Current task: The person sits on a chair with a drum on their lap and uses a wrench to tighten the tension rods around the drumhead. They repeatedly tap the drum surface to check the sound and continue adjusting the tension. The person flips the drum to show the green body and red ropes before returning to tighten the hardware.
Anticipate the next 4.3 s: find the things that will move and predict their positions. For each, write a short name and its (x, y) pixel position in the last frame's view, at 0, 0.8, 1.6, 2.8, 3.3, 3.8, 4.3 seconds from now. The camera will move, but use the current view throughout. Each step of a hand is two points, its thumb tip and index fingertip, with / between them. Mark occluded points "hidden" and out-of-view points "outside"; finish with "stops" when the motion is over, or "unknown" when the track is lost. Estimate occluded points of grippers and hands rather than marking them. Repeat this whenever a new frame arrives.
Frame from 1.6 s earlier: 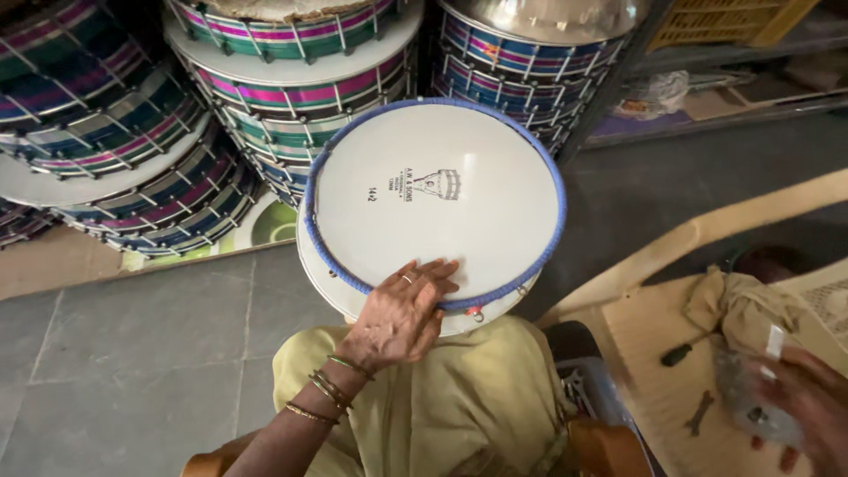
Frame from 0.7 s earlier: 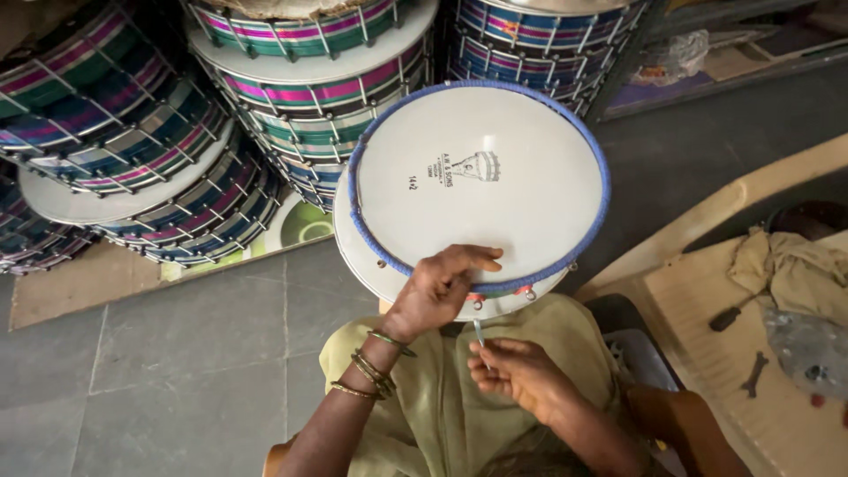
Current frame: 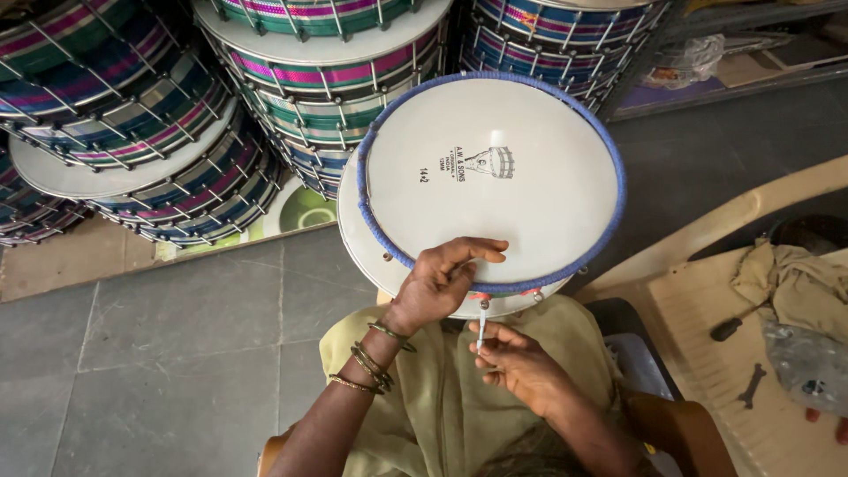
drum with white head and blue rim: (492, 182) (493, 183) (495, 184) (495, 183) (471, 183) stops
long silver bolt: (481, 331) (485, 329) (484, 326) (488, 395) (480, 242) (463, 210) (470, 215)
left hand: (468, 270)/(499, 259) (478, 278)/(505, 270) (482, 283)/(505, 275) (489, 279)/(503, 273) (484, 244)/(495, 228) (467, 207)/(469, 204) (473, 212)/(472, 208)
right hand: (485, 349)/(471, 332) (488, 345)/(476, 333) (487, 343)/(480, 346) (498, 413)/(492, 413) (485, 261)/(487, 254) (508, 235)/(491, 225) (501, 237)/(483, 218)

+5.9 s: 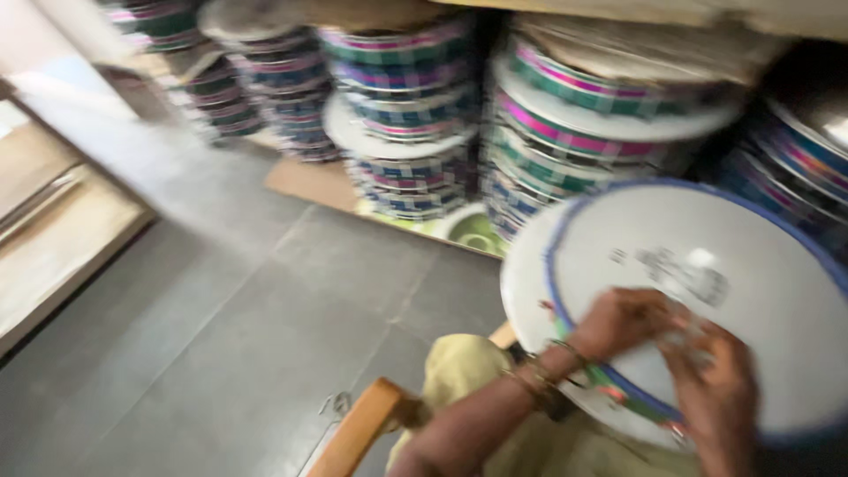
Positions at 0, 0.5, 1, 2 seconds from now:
left hand: (671, 327)/(674, 317) (680, 331)/(678, 324) (682, 327)/(681, 318) (649, 303)/(650, 301)
right hand: (666, 348)/(692, 335) (616, 314)/(646, 293) (615, 315)/(642, 295) (575, 297)/(595, 277)

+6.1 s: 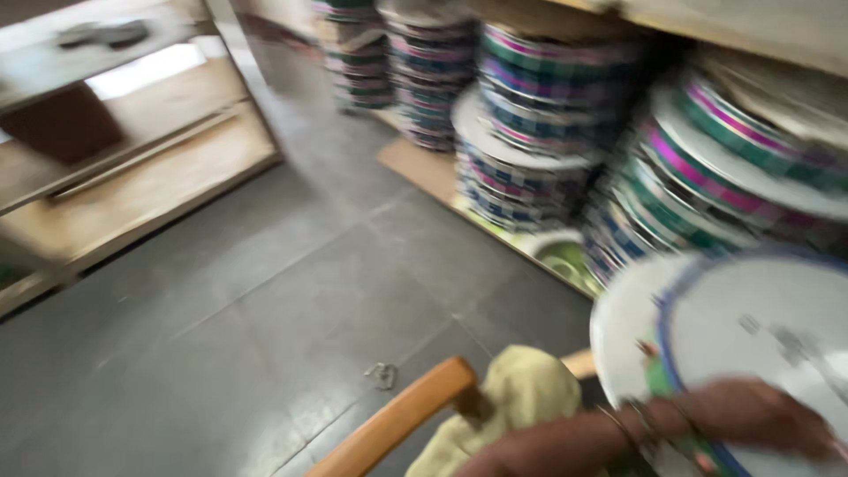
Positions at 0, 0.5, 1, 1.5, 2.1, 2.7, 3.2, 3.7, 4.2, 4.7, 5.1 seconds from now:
drum with white head and blue rim: (782, 358) outside outside outside outside outside outside outside outside outside outside
left hand: (802, 435)/(840, 432) outside (763, 460)/(794, 456) (761, 465)/(796, 460) outside/(796, 464) outside/(785, 464) (757, 475)/outside outside/(798, 476) outside/(799, 473) outside/(807, 473) outside/(811, 474)

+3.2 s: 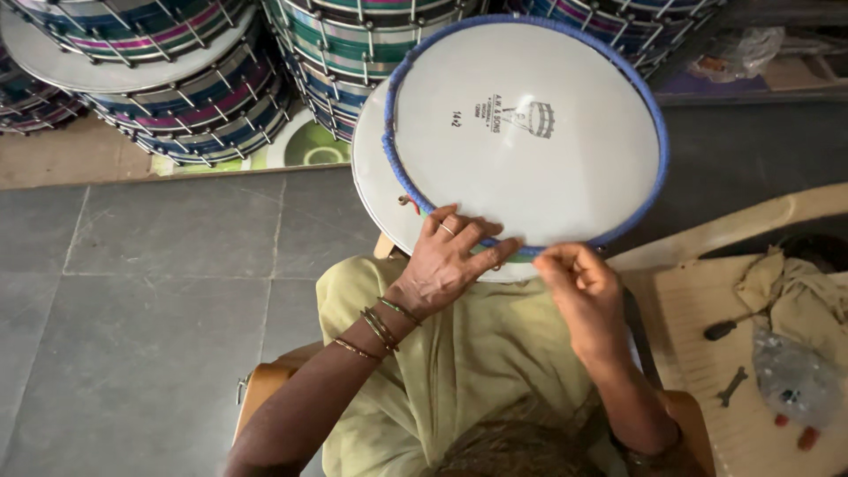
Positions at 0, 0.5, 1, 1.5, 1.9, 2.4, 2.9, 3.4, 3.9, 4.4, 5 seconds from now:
drum with white head and blue rim: (526, 134) (524, 133) (524, 132) (536, 124) (539, 121) (537, 121) (538, 126) (481, 179) (463, 178) (444, 177) (479, 118)
long silver bolt: (541, 262) (487, 313) (490, 284) (490, 278) hidden hidden hidden hidden hidden hidden (450, 272)
left hand: (492, 261)/(517, 239) (507, 258)/(508, 243) (506, 255)/(507, 241) (509, 254)/(510, 236) (509, 252)/(513, 234) (508, 257)/(515, 235) (507, 261)/(513, 241) (520, 291)/(531, 276) unknown
right hand: (539, 266)/(541, 260) (495, 313)/(490, 304) (501, 285)/(496, 279) (498, 280)/(493, 276) (495, 277)/(492, 275) (493, 277)/(487, 275) (492, 288)/(489, 278) (455, 267)/(446, 262) unknown

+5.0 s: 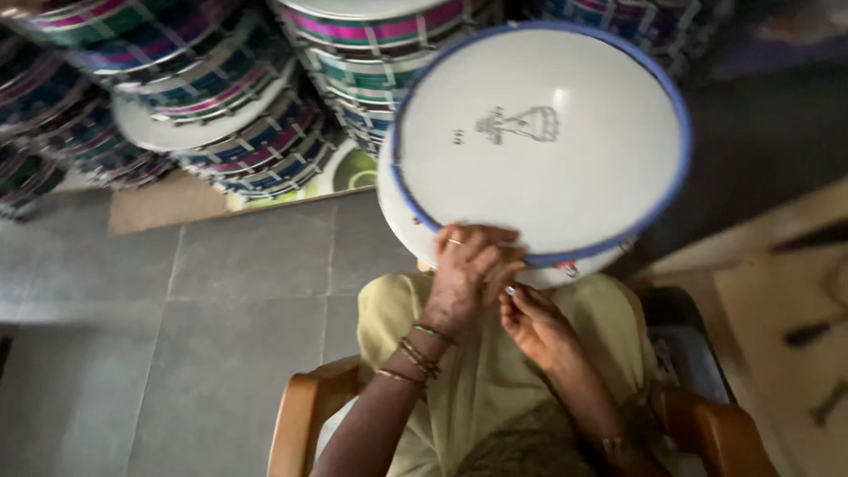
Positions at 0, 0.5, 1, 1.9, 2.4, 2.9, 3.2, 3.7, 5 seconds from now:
drum with white head and blue rim: (541, 142) (602, 147) (615, 142) (609, 143) (618, 137) (609, 137) (607, 134) stops
long silver bolt: (509, 290) (537, 284) (537, 283) (537, 280) (541, 275) (525, 279) (523, 281) (524, 279) (545, 271)
left hand: (520, 267)/(523, 251) (556, 269)/(560, 251) (561, 272)/(563, 256) (556, 268)/(569, 250) (562, 269)/(574, 252) (559, 271)/(563, 256) (557, 272)/(563, 259) (558, 274)/(565, 259) (569, 268)/(573, 253)
right hand: (520, 294)/(514, 292) (549, 285)/(539, 280) (552, 284)/(540, 285) (555, 284)/(541, 279) (554, 286)/(544, 282) (548, 288)/(538, 285) (546, 289)/(537, 283) (546, 286)/(539, 284) (552, 285)/(542, 278)

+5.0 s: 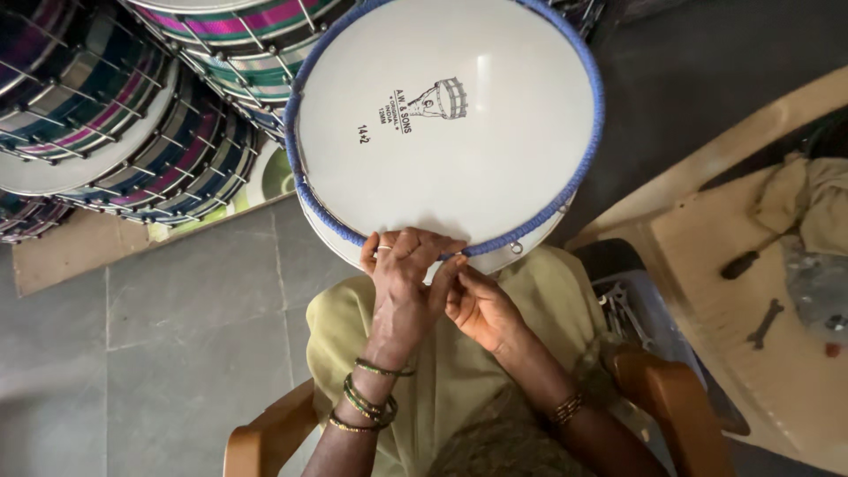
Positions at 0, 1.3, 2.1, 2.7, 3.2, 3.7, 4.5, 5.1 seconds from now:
drum with white head and blue rim: (445, 119) (415, 132) (391, 133) (417, 142) (422, 139) (432, 132) (424, 141) (424, 141)
long silver bolt: (456, 257) (787, 177) hidden hidden hidden hidden (488, 305) (500, 309)
left hand: (461, 262)/(460, 246) (448, 268)/(448, 260) (409, 268)/(409, 264) (430, 279)/(431, 270) (445, 275)/(445, 263) (394, 272)/(402, 257) (439, 291)/(450, 290) (446, 275)/(464, 275)
right hand: (466, 268)/(455, 265) (785, 185)/(755, 206) (808, 343)/(805, 353) (798, 299)/(807, 317) (709, 306)/(707, 311) (595, 348)/(591, 349) (473, 318)/(473, 307) (477, 316)/(478, 308)

